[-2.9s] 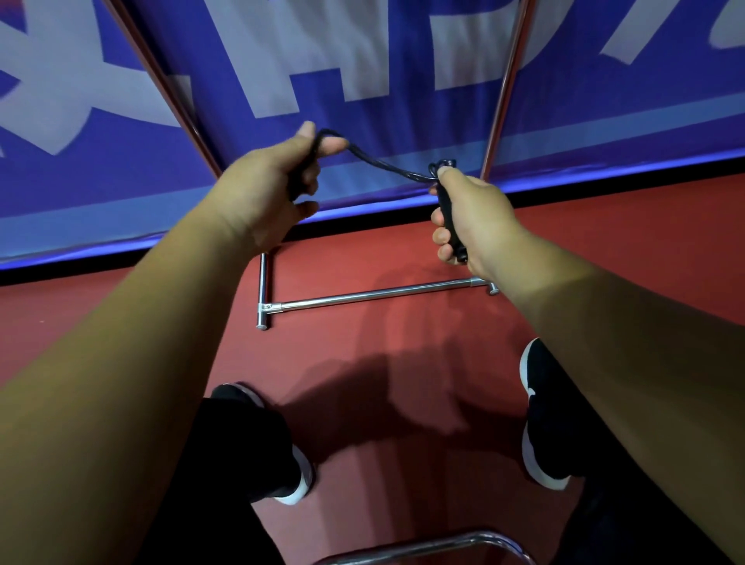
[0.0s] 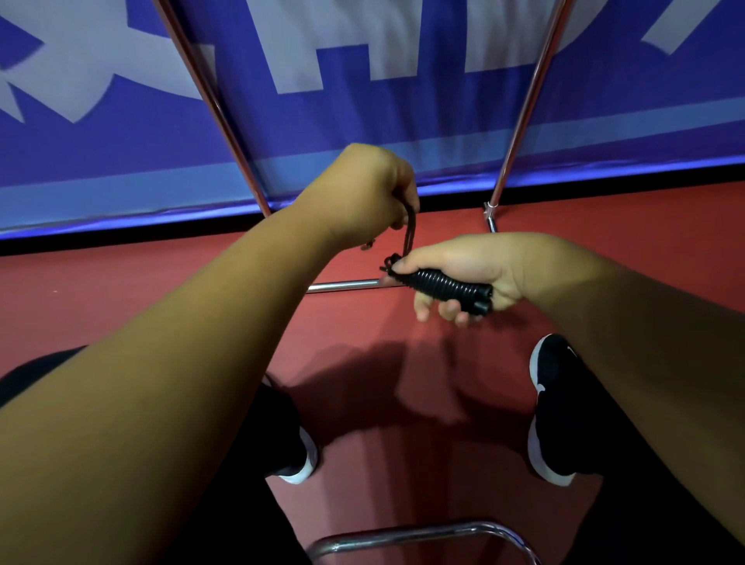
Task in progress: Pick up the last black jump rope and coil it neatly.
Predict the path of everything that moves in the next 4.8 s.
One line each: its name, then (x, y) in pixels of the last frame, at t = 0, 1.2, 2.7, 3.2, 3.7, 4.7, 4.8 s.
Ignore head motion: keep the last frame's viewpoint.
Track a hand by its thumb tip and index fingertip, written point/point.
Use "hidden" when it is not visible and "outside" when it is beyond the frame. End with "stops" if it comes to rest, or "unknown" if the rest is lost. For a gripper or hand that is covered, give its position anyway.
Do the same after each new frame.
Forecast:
black jump rope: (440, 285) (450, 213) (444, 276) (430, 289) (434, 283) (453, 295) (453, 296)
left hand: (389, 214)/(410, 211) (391, 166)/(410, 189) (397, 244)/(415, 239) (396, 223)/(402, 206) (398, 203)/(412, 191) (408, 207)/(390, 237) (410, 226)/(401, 244)
right hand: (392, 258)/(393, 285) (444, 156)/(427, 188) unknown

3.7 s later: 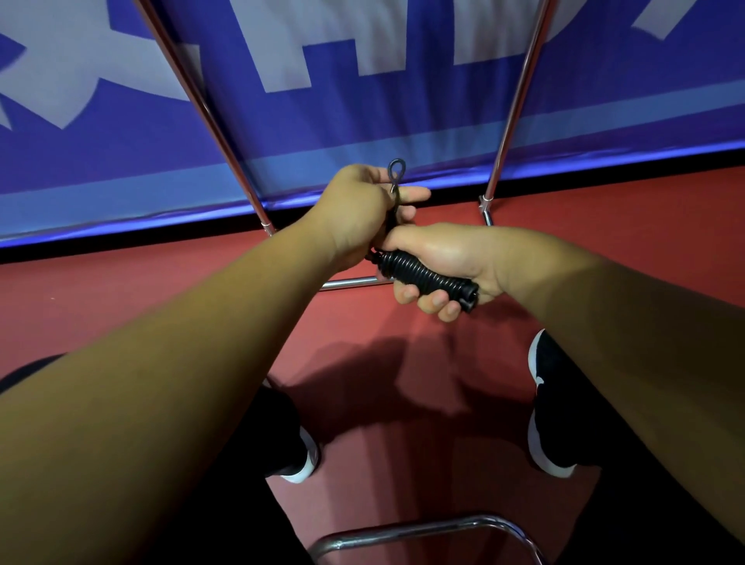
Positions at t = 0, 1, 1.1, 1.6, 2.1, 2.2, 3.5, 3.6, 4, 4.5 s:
black jump rope: (426, 278) (446, 291) (446, 292) (447, 282) (441, 229) (441, 221) (420, 211) (420, 211) (424, 223) (427, 216)
left hand: (388, 199)/(401, 186) (398, 203)/(381, 234) (400, 222)/(392, 240) (385, 217)/(389, 228) (387, 199)/(402, 196) (380, 200)/(400, 196) (385, 205)/(396, 189) (385, 202)/(398, 185) (389, 193)/(392, 177) (390, 170)/(386, 173)
right hand: (382, 251)/(390, 278) (398, 266)/(423, 290) (400, 266)/(425, 289) (400, 254)/(425, 280) (415, 209)/(412, 213) (424, 196)/(410, 203) (401, 187)/(414, 194) (402, 182)/(413, 192) (401, 175)/(409, 194) (384, 195)/(413, 194)

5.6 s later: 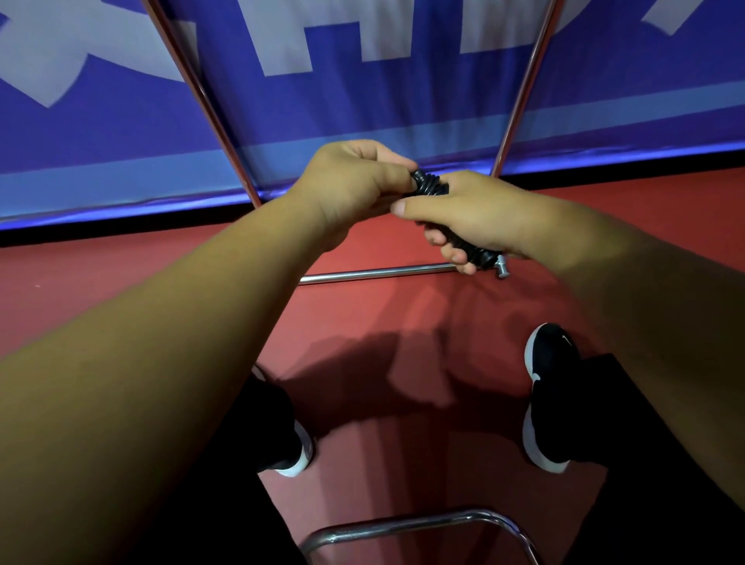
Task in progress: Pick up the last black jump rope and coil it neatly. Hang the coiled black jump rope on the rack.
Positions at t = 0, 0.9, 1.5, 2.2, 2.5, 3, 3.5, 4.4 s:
black jump rope: (452, 228) (475, 261) (464, 269) (461, 270) (451, 251) (498, 178) hidden hidden
left hand: (409, 190)/(410, 176) (410, 228)/(408, 219) (433, 243)/(407, 245) (441, 226)/(422, 235) (432, 180)/(409, 191) (483, 19)/(454, 55) unknown
right hand: (390, 210)/(419, 221) (409, 270)/(432, 272) (435, 282)/(450, 274) (433, 284)/(448, 283) (398, 253)/(415, 247) (466, 96)/(473, 104) unknown

